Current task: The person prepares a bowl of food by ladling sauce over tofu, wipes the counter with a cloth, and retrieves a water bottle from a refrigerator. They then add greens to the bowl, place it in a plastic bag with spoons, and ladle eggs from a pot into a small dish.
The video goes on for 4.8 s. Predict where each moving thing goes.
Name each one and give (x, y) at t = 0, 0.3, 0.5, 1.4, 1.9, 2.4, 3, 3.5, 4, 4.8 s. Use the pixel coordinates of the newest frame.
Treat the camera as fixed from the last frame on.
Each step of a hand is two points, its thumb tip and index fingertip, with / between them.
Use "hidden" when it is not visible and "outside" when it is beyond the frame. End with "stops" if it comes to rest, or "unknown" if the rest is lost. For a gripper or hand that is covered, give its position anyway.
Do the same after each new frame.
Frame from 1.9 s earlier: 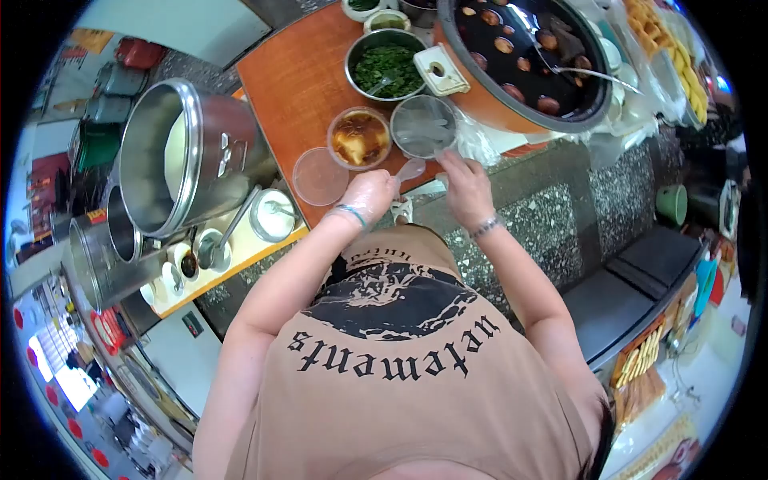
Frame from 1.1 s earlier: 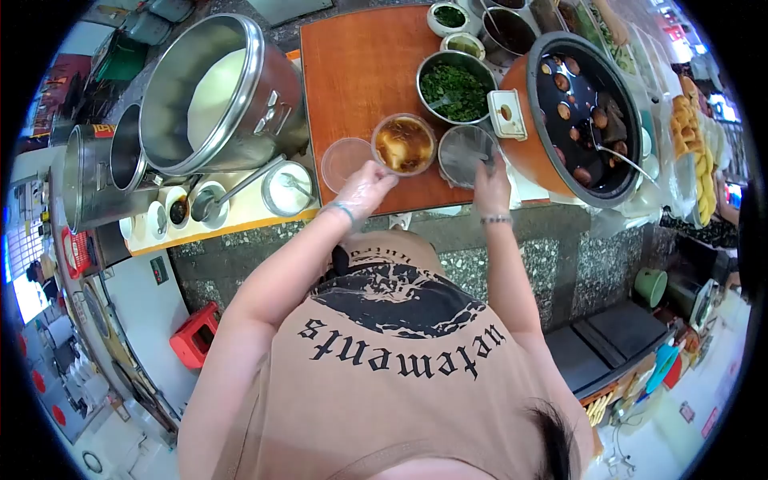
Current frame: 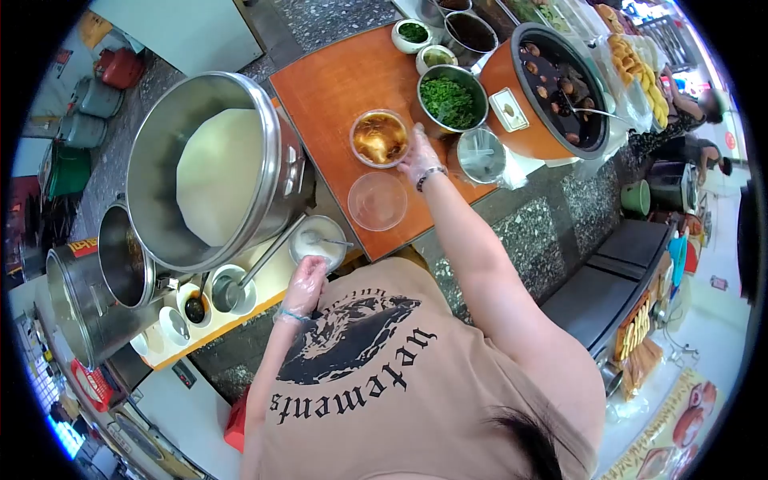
translucent herb serving spoon: (440, 113) (440, 113) (440, 97) (395, 124) (440, 114) stops
left hand: (326, 265)/(327, 265) (350, 250)/(350, 250) (364, 243)/(364, 245) (362, 232)/(362, 237) (359, 223)/(360, 227) (358, 215)/(358, 219) (363, 205)/(363, 210) (360, 206)/(360, 211) (357, 217)/(357, 222) (363, 185)/(361, 182)
right hand: (427, 126)/(408, 138) (452, 95)/(446, 88) (450, 88)/(446, 83) (401, 119)/(399, 115) (434, 55)/(441, 57) (424, 44)/(430, 45) (442, 48)/(446, 50) (457, 58)/(465, 63) (452, 55)/(451, 61) (452, 45)/(454, 51)

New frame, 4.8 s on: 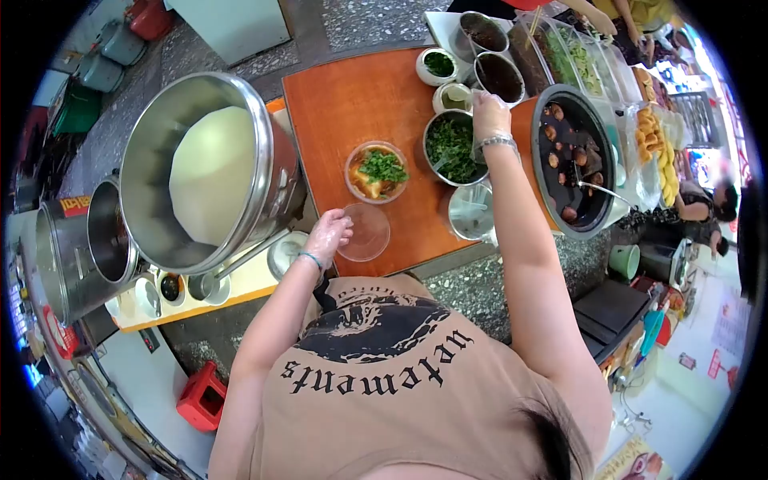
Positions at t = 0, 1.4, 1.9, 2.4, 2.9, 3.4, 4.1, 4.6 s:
clear plastic bowl of tofu: (377, 172) (392, 104) (393, 103) (394, 103) (392, 104) (390, 106) stops
small clear scallion spoon: hidden (443, 60) (434, 75) (421, 86) (438, 73) stops
long metal chili sauce spoon: (481, 71) (481, 71) (481, 71) (481, 71) (481, 71) (483, 79) (484, 91) (497, 89)
left hand: (348, 221)/(347, 216) (372, 108)/(376, 112) (374, 105)/(377, 110) (375, 105)/(376, 110) (375, 108)/(377, 112) (383, 120)/(383, 122) (384, 121)/(384, 123) (379, 125)/(381, 127)
right hand: (473, 95)/(473, 101) (452, 55)/(454, 58) (453, 69)/(449, 71) (438, 73)/(437, 74) (448, 65)/(452, 71) (465, 55)/(470, 61) (500, 96)/(498, 89) (506, 107)/(507, 100)

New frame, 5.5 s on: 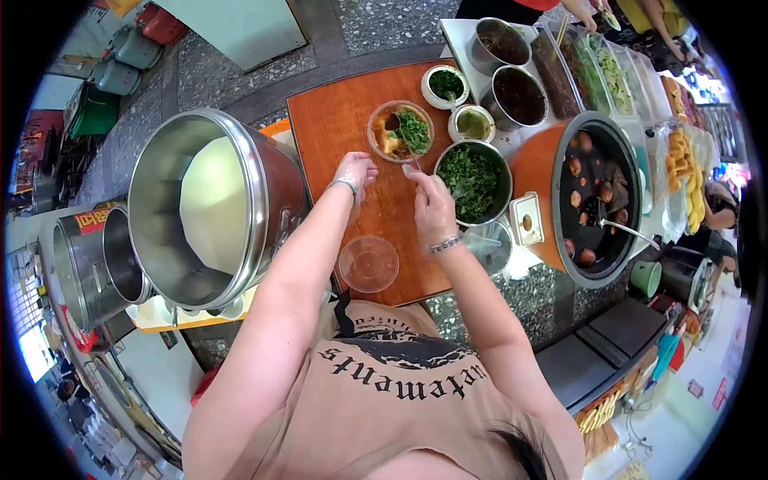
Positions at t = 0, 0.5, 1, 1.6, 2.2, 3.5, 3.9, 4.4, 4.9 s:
clear plastic bowl of tofu: (400, 131) (400, 131) (395, 140) (371, 193) (368, 215) (369, 207) (368, 205) (369, 217) (367, 219)
clear round plastic lid: (368, 264) (368, 264) (368, 264) (370, 264) (408, 260) (370, 203) (369, 202) (369, 214) (368, 217)
long metal chili sauce spoon: (408, 146) (445, 126) (508, 112) hidden hidden hidden hidden hidden hidden
left hand: (370, 161)/(369, 156) (380, 151)/(378, 150) (376, 162)/(374, 163) (356, 223)/(354, 223) (357, 271)/(345, 255) (362, 224)/(352, 189) (369, 228)/(369, 192) (394, 247)/(400, 210) (359, 285)/(352, 249)
right hand: (423, 190)/(415, 175) (453, 175)/(448, 161) (500, 124)/(526, 120) (398, 265)/(403, 263) (433, 256)/(439, 254) (360, 237)/(381, 197) (363, 248)/(383, 202) (510, 284)/(529, 276) (522, 275)/(523, 272)

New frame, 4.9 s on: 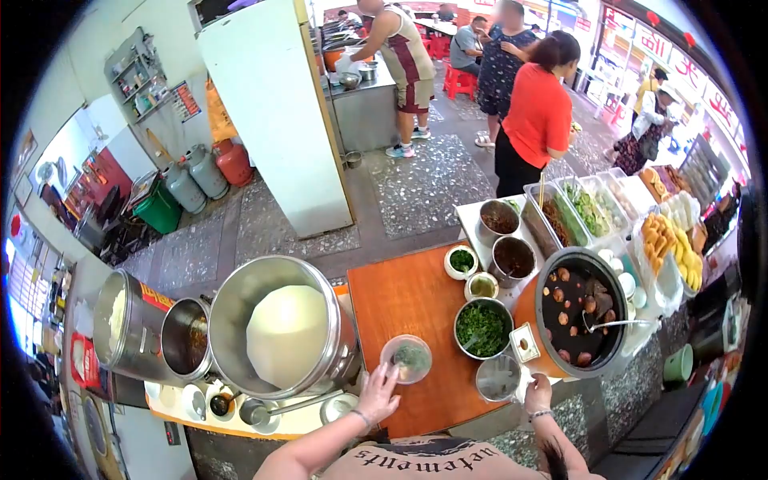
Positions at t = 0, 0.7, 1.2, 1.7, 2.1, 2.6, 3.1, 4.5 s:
left hand: (399, 398)/(396, 370) (367, 472)/(369, 447) outside outside outside outside outside outside
right hand: (528, 383)/(529, 381) outside outside outside outside outside outside outside

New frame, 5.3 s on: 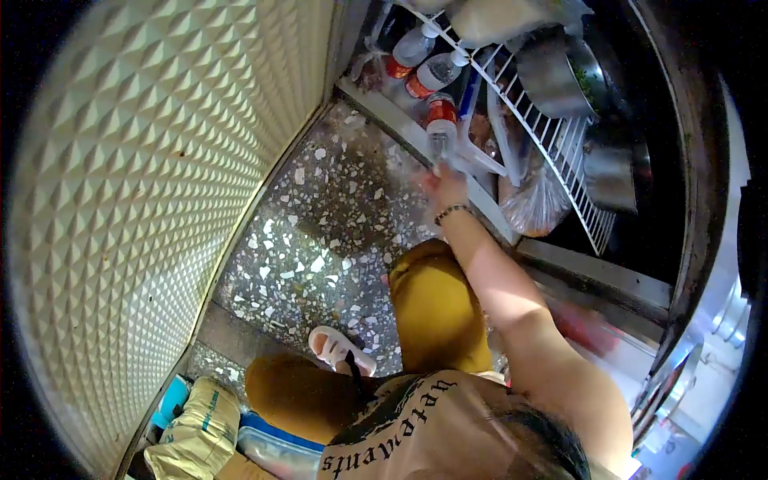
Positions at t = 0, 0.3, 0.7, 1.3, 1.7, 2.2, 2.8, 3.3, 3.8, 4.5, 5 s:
stainless steel refrigerator door: (162, 198) (146, 230) (118, 343) hidden hidden hidden hidden hidden hidden hidden hidden
water bottle with red label: (440, 125) (452, 171) hidden hidden hidden hidden hidden hidden hidden hidden hidden
right hand: (430, 172)/(436, 165) (480, 189)/(498, 176) unknown

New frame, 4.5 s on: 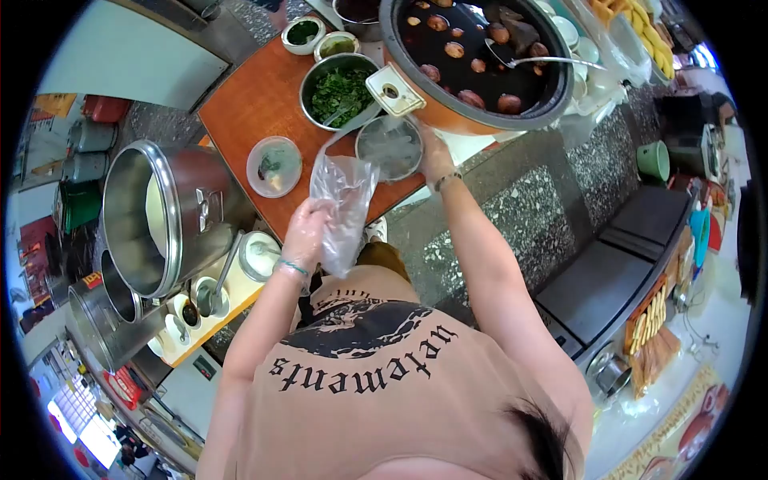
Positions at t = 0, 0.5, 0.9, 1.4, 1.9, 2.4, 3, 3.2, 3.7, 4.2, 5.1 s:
clear plastic bag: (342, 204) (305, 212) (259, 236) (229, 284) (187, 281) (192, 287) (225, 276) (241, 268) (256, 229) (270, 229) (288, 214)
left hand: (326, 212)/(334, 207) (274, 223)/(280, 226) (234, 246)/(243, 245) (187, 279)/(202, 279) (179, 316)/(157, 307) (183, 293)/(181, 291) (201, 280)/(199, 261) (181, 291)/(184, 280) (207, 253)/(207, 231) (252, 233)/(245, 210) (245, 244)/(246, 214)
right hand: (424, 137)/(418, 131) (433, 137)/(428, 134) (307, 210)/(301, 206) (231, 288)/(227, 277) (206, 277)/(209, 278) (194, 289)/(196, 287) (249, 272)/(250, 249) (303, 222)/(303, 208) (318, 179)/(305, 177) (290, 227)/(285, 219) (309, 210)/(316, 183)

